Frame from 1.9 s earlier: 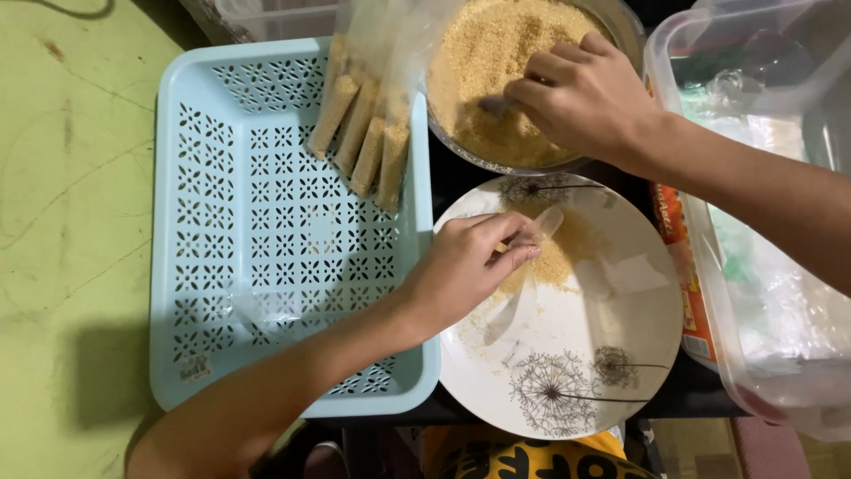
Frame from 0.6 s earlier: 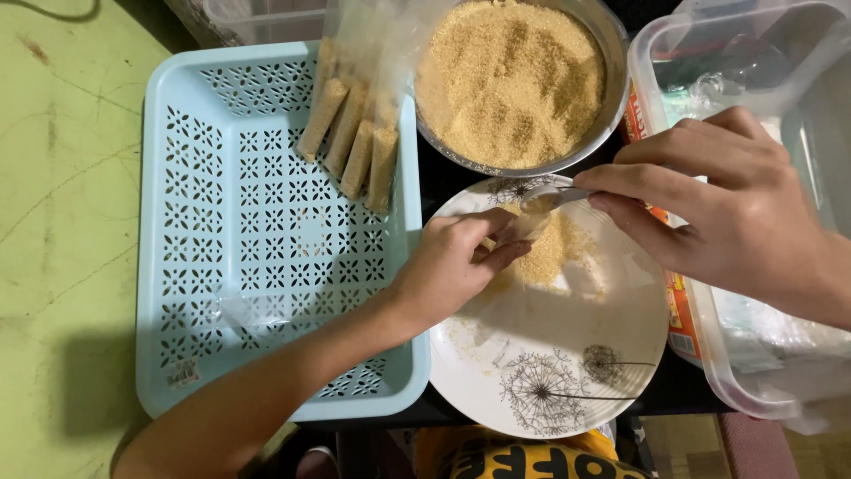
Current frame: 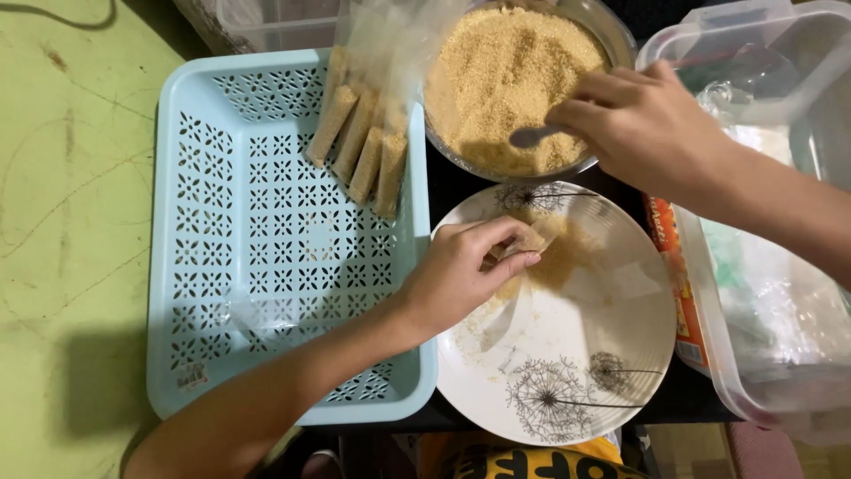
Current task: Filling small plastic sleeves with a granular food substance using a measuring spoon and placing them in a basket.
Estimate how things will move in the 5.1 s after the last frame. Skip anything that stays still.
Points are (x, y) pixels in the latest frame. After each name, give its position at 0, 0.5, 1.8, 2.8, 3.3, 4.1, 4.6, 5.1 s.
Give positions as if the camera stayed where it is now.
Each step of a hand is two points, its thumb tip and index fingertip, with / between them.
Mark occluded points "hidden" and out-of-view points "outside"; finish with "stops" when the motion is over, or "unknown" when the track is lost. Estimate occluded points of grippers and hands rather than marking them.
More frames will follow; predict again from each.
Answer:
gray measuring spoon: (553, 130) (540, 140) (573, 141) (601, 176) (579, 211) (523, 150) stops
clear plastic sleeve: (512, 286) (511, 286) (516, 285) (517, 279) (519, 277) (515, 257) (521, 208) (522, 204)
left hand: (538, 262)/(538, 245) (536, 259)/(540, 241) (537, 258)/(529, 246) (531, 258)/(532, 230) (537, 261)/(526, 234) (528, 243)/(532, 210) (534, 257)/(537, 213) (538, 266)/(539, 195)
right hand: (567, 131)/(551, 118) (538, 147)/(527, 138) (580, 145)/(569, 127) (610, 182)/(587, 163) (598, 196)/(586, 198) (534, 209)/(531, 199) (545, 121)/(559, 90) (518, 194)/(509, 185)

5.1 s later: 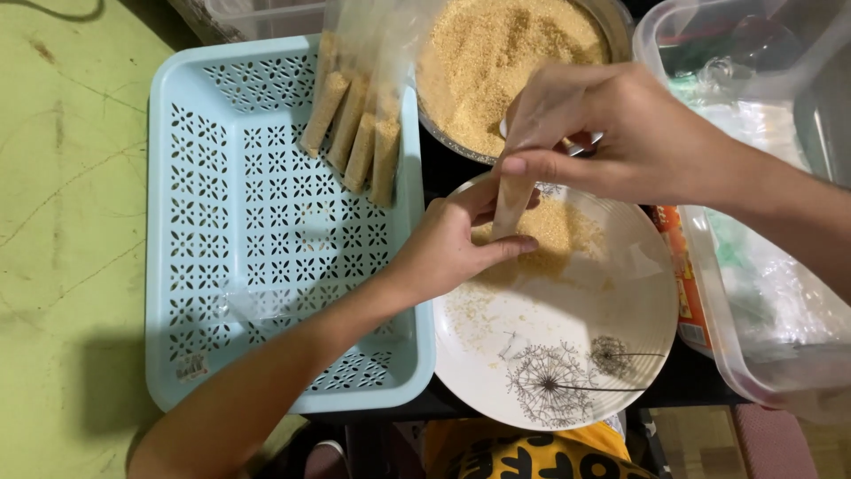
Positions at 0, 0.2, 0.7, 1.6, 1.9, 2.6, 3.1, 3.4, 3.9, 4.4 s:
gray measuring spoon: (507, 128) (507, 128) (507, 128) (507, 128) (507, 128) (533, 102) (524, 113) (566, 115) (608, 163) (595, 167)
clear plastic sleeve: (516, 186) (516, 188) (528, 162) (560, 222) (512, 251) stops
left hand: (534, 249)/(534, 177) (528, 244)/(533, 182) (529, 245)/(534, 194) (475, 172)/(504, 161) (491, 177)/(509, 169) (526, 229)/(525, 224) (523, 221)/(514, 220) (523, 222)/(515, 219) (527, 221)/(524, 210) (525, 220)/(524, 209)
right hand: (510, 174)/(501, 166) (506, 155)/(505, 153) (526, 127)/(510, 133) (540, 144)/(549, 199) (496, 220)/(505, 225) (551, 97)/(564, 86) (524, 112)/(514, 102) (566, 123)/(561, 108) (613, 174)/(602, 150) (602, 164)/(604, 146)

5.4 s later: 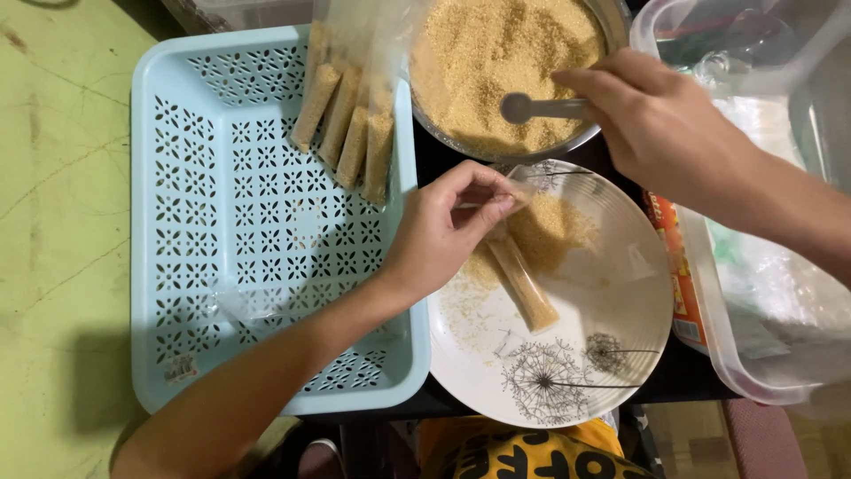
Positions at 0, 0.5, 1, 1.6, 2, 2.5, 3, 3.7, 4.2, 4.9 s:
clear plastic sleeve: (505, 253) (509, 243) (529, 192) (376, 64) (357, 91) (351, 109) stops
left hand: (512, 207)/(515, 193) (507, 208)/(500, 143) (522, 241)/(530, 192) (529, 276)/(519, 276) (528, 279)/(524, 273) (504, 273)/(515, 266) (508, 248)/(517, 238) (515, 248)/(526, 212) (516, 234)/(512, 224) (521, 263)/(517, 248)
right hand: (585, 106)/(560, 72) (523, 201)/(516, 185) (543, 189)/(530, 178) outside/(399, 34) (361, 47)/(382, 57) (496, 182)/(535, 190) (537, 239)/(555, 241) (540, 222)/(530, 226) (528, 233)/(530, 223) (543, 235)/(564, 236)

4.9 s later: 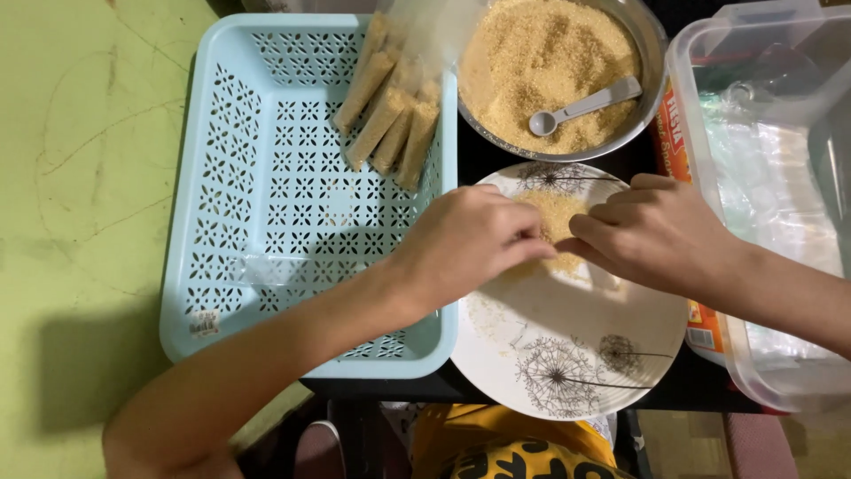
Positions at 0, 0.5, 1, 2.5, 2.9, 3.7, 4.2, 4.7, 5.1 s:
clear plastic sleeve: hidden hidden hidden (563, 235) (550, 231) (546, 231) (544, 234) (542, 243) (546, 244)
left hand: (552, 251)/(548, 238) (492, 152)/(515, 153) (458, 141)/(496, 150) (570, 206)/(563, 192) (557, 199)/(569, 170) (564, 212)/(574, 174) stops
right hand: (568, 234)/(588, 236) (506, 280)/(477, 282) (439, 318)/(436, 317) (592, 144)/(588, 112) (562, 189)/(561, 144) (556, 214)/(567, 174) (560, 209)/(569, 194) (563, 212)/(556, 192) (562, 210)/(554, 192)

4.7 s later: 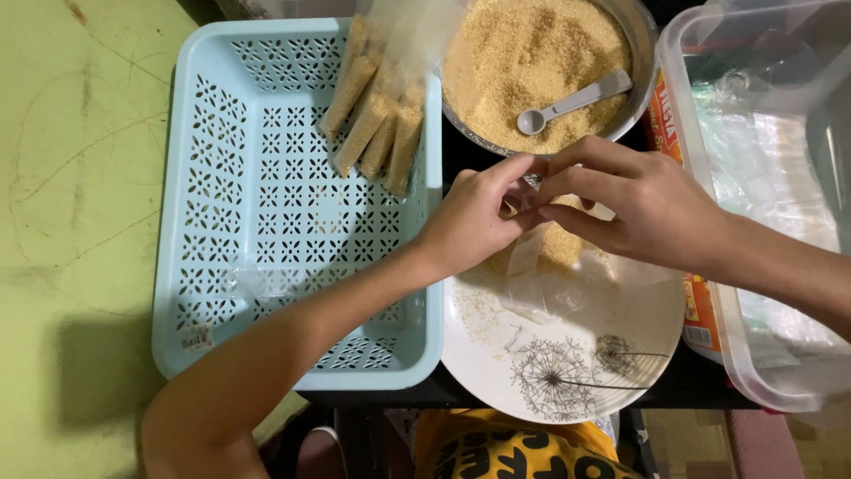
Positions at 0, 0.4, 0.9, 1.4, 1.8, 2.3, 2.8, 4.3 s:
gray measuring spoon: (574, 101) (574, 101) (574, 101) (574, 101) (574, 101) (574, 101) (574, 101) (549, 75)
clear plastic sleeve: (525, 245) (529, 245) (525, 247) (525, 256) (520, 234) (517, 227) (506, 244) (501, 249)
left hand: (550, 216)/(556, 179) (553, 212)/(554, 179) (553, 212)/(550, 176) (556, 211)/(553, 137) (535, 245)/(544, 146) (533, 232)/(537, 164) (525, 233)/(533, 172) (533, 237)/(535, 213)
right hand: (545, 213)/(537, 193) (544, 211)/(535, 193) (546, 200)/(543, 186) (550, 207)/(541, 200) (545, 215)/(526, 204) (553, 199)/(527, 192) (550, 210)/(535, 191) (576, 67)/(568, 72)

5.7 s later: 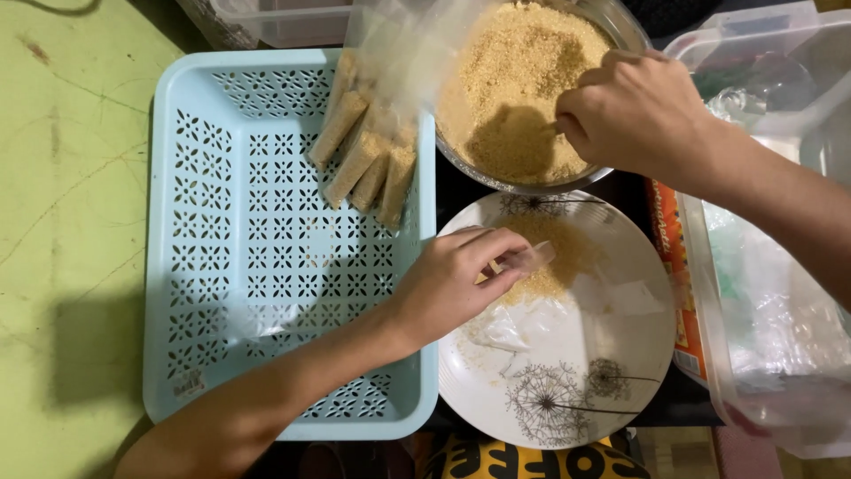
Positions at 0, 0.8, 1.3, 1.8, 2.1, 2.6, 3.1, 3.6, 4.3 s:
gray measuring spoon: (555, 128) (515, 134) (503, 138) (565, 126) (581, 125) (583, 193) (587, 209) (582, 215) (555, 141)
right hand: (561, 111)/(581, 118) (552, 106)/(520, 127) (541, 112)/(508, 128) (582, 118)/(572, 119) (579, 132)/(572, 117) (586, 209)/(570, 180) (596, 218)/(584, 194) (596, 203)/(588, 204) (561, 147)/(545, 123)

